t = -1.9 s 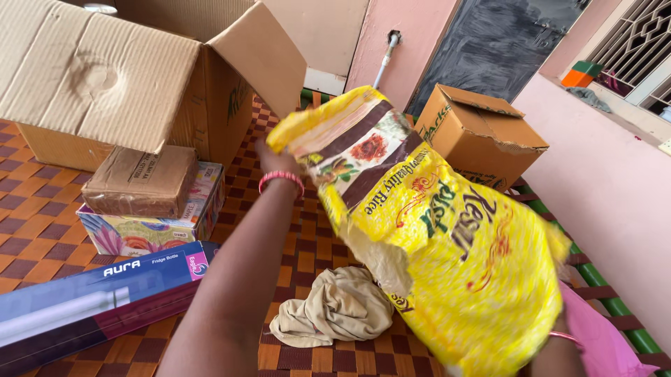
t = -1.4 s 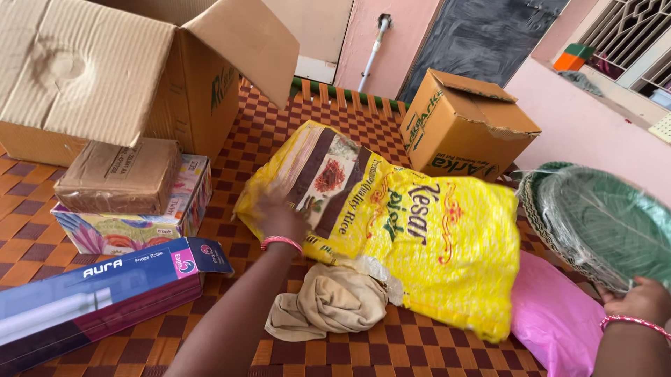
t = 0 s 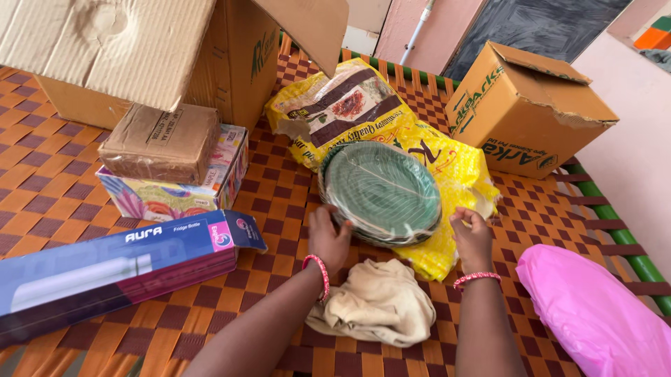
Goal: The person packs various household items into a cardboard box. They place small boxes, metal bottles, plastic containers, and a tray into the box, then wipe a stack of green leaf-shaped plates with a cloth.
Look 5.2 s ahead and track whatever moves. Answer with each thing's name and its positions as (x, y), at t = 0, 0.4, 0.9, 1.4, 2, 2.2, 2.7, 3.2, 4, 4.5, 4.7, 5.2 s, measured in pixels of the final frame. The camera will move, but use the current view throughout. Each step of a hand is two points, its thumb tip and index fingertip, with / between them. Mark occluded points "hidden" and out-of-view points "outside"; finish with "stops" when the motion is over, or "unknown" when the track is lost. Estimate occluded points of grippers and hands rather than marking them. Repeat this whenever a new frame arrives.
plastic-wrapped small green plates: (382, 191) (382, 162) (352, 146) (407, 174) (494, 186) (445, 174) stops
stack of large green leaf plates: (377, 199) (371, 195) (364, 147) stops
single green leaf plate: hidden hidden hidden (369, 189) (369, 189) (382, 186) (396, 167) (390, 175) (373, 159) (333, 162) (331, 162) (351, 175)
beige cloth: (375, 304) (375, 304) (375, 304) (375, 304) (375, 304) (375, 304) (375, 304) (375, 304) (375, 304) (375, 304) (357, 298) (396, 243)
left hand: (348, 226)/(335, 210) (337, 221)/(324, 192) (333, 226)/(319, 190) (348, 229)/(333, 202) (361, 249)/(333, 208) (360, 249)/(335, 209) (354, 242)/(329, 196) (350, 233)/(338, 205) (330, 206)/(335, 195) (307, 208)/(312, 200) (310, 210)/(314, 202) (324, 225)/(325, 201)
right hand: (451, 217)/(456, 210) (426, 213)/(431, 211) (429, 204)/(442, 202) (486, 214)/(502, 207) (482, 222)/(488, 223) (430, 214)/(450, 210) (457, 215)/(468, 212) (456, 213)/(459, 216) (462, 205)/(458, 205) (414, 252)/(410, 248) (390, 270)/(388, 264) (526, 213)/(519, 210)

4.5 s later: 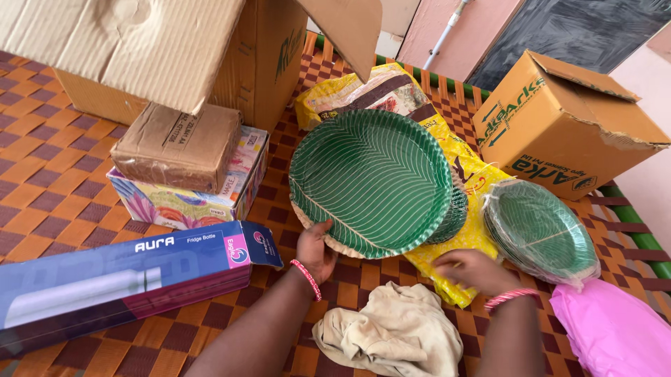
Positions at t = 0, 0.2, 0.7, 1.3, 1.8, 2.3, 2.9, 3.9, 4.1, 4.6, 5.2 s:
single green leaf plate: (371, 182) (370, 183) (395, 202) (415, 261) (405, 263) (394, 261) (410, 261) (411, 261) (421, 269) (413, 268) (421, 283)
beige cloth: (390, 331) (389, 333) (442, 280) (412, 289) (379, 308) (406, 298) (405, 335) (430, 316) (429, 345) (407, 305) (453, 366)
left hand: (328, 221)/(333, 211) (331, 223)/(335, 213) (346, 241)/(347, 214) (355, 248)/(360, 214) (350, 228)/(358, 218) (352, 252)/(365, 216) (365, 233)/(369, 220) (353, 253)/(364, 217) (356, 252)/(367, 221) (357, 255)/(376, 222) (364, 255)/(374, 227)
right hand: (440, 274)/(435, 268) (413, 292)/(411, 285) (579, 247)/(569, 241) (424, 224)/(429, 213) (350, 253)/(352, 220) (403, 227)/(426, 210) (368, 285)/(363, 262) (421, 255)/(437, 229) (405, 299)/(419, 259) (400, 227)/(414, 208) (418, 334)/(412, 300)

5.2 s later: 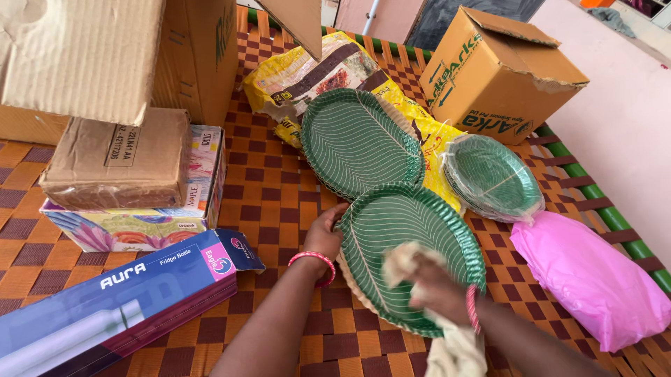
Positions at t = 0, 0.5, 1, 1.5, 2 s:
single green leaf plate: (409, 257) (391, 246) (388, 249) (394, 257) (390, 261)
beige cloth: (440, 319) (412, 303) (418, 291) (425, 324) (416, 308)
left hand: (342, 234)/(346, 204) (334, 232)/(337, 205) (335, 236)/(337, 204) (338, 223)/(340, 207) (332, 218)/(340, 206)
right hand: (404, 297)/(393, 267) (352, 242)/(345, 217) (378, 226)/(383, 198) (373, 301)/(354, 273) (349, 240)/(344, 213)

